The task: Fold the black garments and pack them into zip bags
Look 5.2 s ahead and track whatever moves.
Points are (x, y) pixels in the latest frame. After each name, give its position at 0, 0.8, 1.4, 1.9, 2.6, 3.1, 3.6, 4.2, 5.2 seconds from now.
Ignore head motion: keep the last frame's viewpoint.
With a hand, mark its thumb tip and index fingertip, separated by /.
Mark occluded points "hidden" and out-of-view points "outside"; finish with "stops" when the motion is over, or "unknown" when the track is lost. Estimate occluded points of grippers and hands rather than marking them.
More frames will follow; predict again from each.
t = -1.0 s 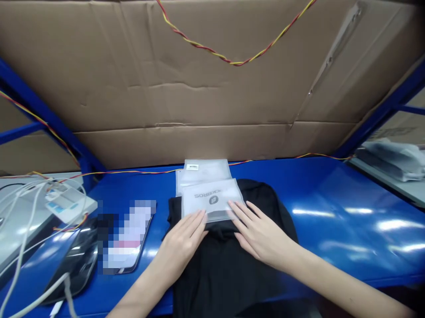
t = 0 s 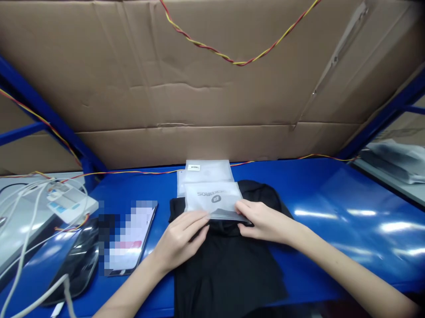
frosted zip bag with logo: (214, 201) (208, 203) (206, 204) (205, 207) (205, 210) (207, 209) (279, 174) (281, 179) (281, 179)
black garment: (224, 222) (215, 219) (212, 218) (203, 220) (202, 223) (201, 225) hidden hidden hidden
black garment: (230, 262) (230, 262) (230, 262) (230, 262) (230, 262) (230, 262) (230, 262) (224, 234) (236, 268)
left hand: (204, 229)/(212, 219) (195, 219)/(205, 219) (199, 224)/(202, 229) (179, 222)/(173, 233) (174, 229)/(164, 248) (175, 233)/(177, 248) (185, 230)/(184, 239) (169, 201)/(175, 199) (228, 281)/(224, 249)
right hand: (243, 224)/(243, 220) (236, 214)/(234, 212) (222, 218)/(222, 215) (215, 226)/(221, 220) (224, 229)/(226, 233) (225, 219)/(213, 215) (271, 187)/(274, 185) (267, 181)/(268, 184) (254, 259)/(240, 241)

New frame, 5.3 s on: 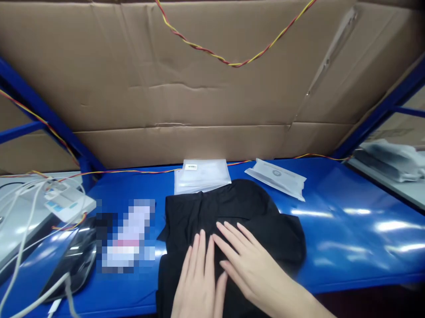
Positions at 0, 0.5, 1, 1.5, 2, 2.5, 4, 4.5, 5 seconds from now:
black garment: (229, 262) (228, 263) (229, 273) (230, 272) (233, 259) (231, 255) (227, 243) (233, 250) (233, 250)
left hand: (222, 273)/(215, 241) (199, 273)/(196, 242) (213, 253)/(219, 236) (226, 276)/(231, 261) (187, 266)/(189, 247) (187, 264)/(187, 253) (197, 185)/(201, 184) stops
right hand: (230, 260)/(214, 237) (284, 218)/(281, 216) (260, 238)/(246, 237) (243, 248)/(249, 244) (258, 216)/(258, 211) (248, 222)/(249, 218) (234, 233)/(242, 223) unknown

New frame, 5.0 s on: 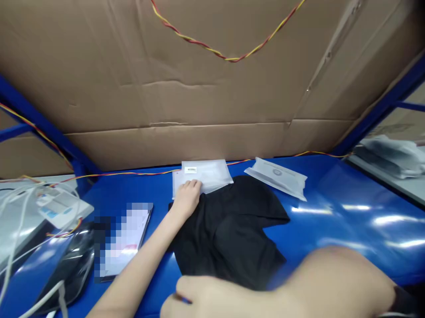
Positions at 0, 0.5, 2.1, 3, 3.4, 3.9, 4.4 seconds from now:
frosted zip bag with barcode label: (206, 175) (206, 174) (206, 174) (227, 208) (219, 209) (217, 205) (216, 205)
black garment: (236, 250) (235, 244) (231, 245) (226, 256) (224, 251) (222, 245) (222, 242)
left hand: (198, 189)/(202, 186) (197, 188)/(201, 189) (196, 190)/(200, 191) (201, 242)/(222, 214) (196, 251)/(224, 226) (213, 246)/(212, 227) (217, 264)/(212, 225)

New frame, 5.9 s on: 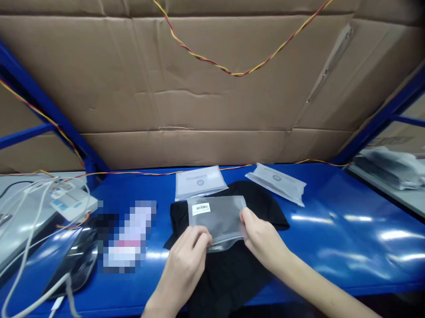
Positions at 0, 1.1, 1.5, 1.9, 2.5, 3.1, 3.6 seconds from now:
frosted zip bag with barcode label: (218, 221) (219, 220) (211, 221) (208, 222) (223, 218) (278, 170) (314, 181)
black garment: (219, 225) (220, 227) (211, 225) (209, 226) (223, 220) hidden hidden
black garment: (229, 272) (229, 272) (229, 272) (229, 272) (229, 272) (229, 272) (222, 243)
left hand: (203, 241)/(210, 247) (197, 235)/(204, 216) (236, 250)/(246, 242) (234, 240)/(241, 240) (186, 237)/(191, 232) (192, 261)/(199, 249) (173, 214)/(181, 206)
right hand: (248, 223)/(242, 228) (255, 235)/(251, 237) (254, 243)/(243, 243) (252, 243)/(252, 257) (256, 236)/(248, 223) (294, 182)/(294, 173) (247, 190)/(244, 192)

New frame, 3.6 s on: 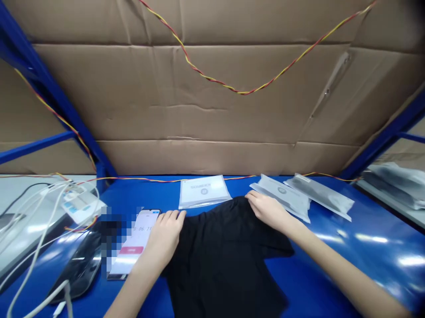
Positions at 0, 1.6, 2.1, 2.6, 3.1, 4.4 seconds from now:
black garment: (224, 256) (236, 276) (236, 276) (231, 275) (236, 271) (217, 272)
left hand: (176, 223)/(185, 215) (206, 255)/(208, 242) (204, 256)/(207, 242) (193, 260)/(197, 243) (181, 258)/(186, 243) (183, 262)/(186, 251)

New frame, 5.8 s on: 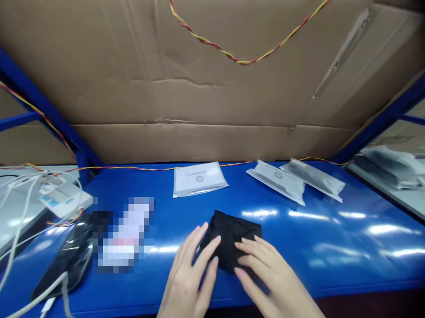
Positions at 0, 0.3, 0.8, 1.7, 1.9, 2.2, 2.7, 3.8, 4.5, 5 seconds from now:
frosted zip bag with logo: (199, 178) (199, 178) (200, 177) (224, 186) (226, 186) (224, 187) (223, 188) (218, 184) stops
black garment: (231, 240) (231, 249) (231, 251) (218, 228) (222, 222) (223, 220) (220, 216) (229, 210) (224, 204) (223, 206)
left hand: (212, 262)/(218, 239) (221, 265)/(226, 249) (192, 194)/(195, 191) (202, 205)/(218, 193) (206, 206)/(224, 193) (206, 207)/(222, 195) (201, 213)/(220, 196) (220, 220)/(224, 194) (212, 207)/(220, 196) (209, 210)/(218, 198)
right hand: (242, 269)/(236, 262) (249, 254)/(242, 255) (231, 244)/(227, 221) (226, 215)/(218, 210) (232, 208)/(226, 210) (231, 204)/(224, 200) (219, 222)/(214, 201) (243, 226)/(233, 196) (236, 210)/(229, 201) (234, 213)/(225, 194)

